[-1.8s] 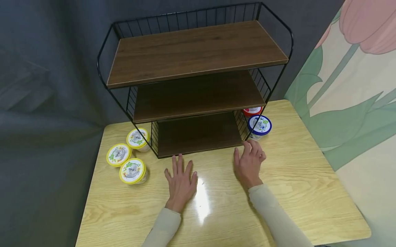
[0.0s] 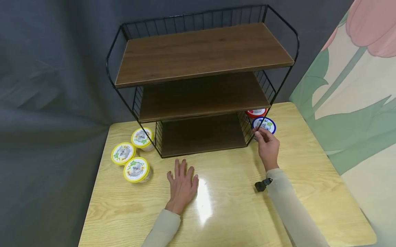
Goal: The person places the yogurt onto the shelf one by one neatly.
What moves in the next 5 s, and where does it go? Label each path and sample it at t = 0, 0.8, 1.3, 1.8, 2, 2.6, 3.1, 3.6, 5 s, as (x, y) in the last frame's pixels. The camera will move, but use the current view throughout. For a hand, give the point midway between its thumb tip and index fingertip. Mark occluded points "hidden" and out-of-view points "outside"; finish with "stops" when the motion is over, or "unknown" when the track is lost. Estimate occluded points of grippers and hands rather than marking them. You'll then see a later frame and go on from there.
yellow-lidded yogurt tub: (137, 170) (137, 170) (137, 170) (137, 171) (137, 171) (137, 171) (141, 170) (141, 170) (145, 168)
left hand: (200, 171) (188, 181) (150, 174) (141, 173) (141, 173) (141, 173) (142, 173) (143, 173) (146, 171)

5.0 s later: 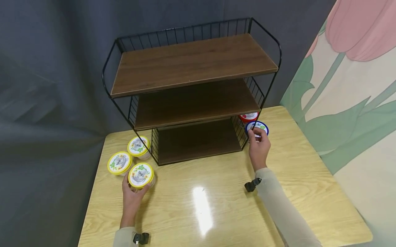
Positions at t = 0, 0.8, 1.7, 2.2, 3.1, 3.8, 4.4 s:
yellow-lidded yogurt tub: (142, 176) (146, 174) (159, 161) (167, 151) (190, 126) (202, 111) (214, 103)
left hand: (143, 178) (148, 176) (160, 162) (169, 151) (190, 127) (203, 109) (216, 99)

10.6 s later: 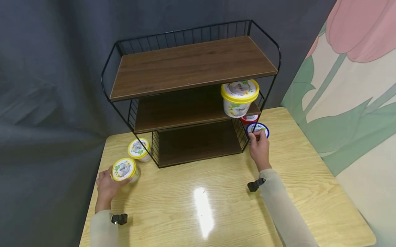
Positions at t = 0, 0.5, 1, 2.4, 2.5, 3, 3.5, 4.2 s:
left hand: (125, 173) (123, 173) (125, 170) (130, 172) (131, 172) (133, 173) stops

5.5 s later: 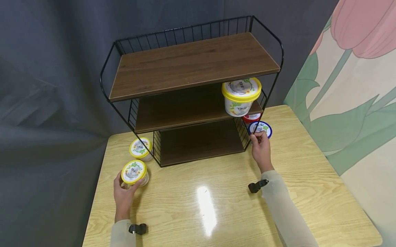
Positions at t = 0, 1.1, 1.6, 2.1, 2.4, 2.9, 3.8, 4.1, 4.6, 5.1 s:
yellow-lidded yogurt tub: (135, 173) (132, 169) (136, 160) (146, 149) (153, 139) (168, 118) (190, 107) (192, 106) stops
left hand: (135, 174) (132, 171) (134, 164) (144, 151) (150, 139) (166, 117) (188, 103) (189, 102) (191, 101) (188, 100)

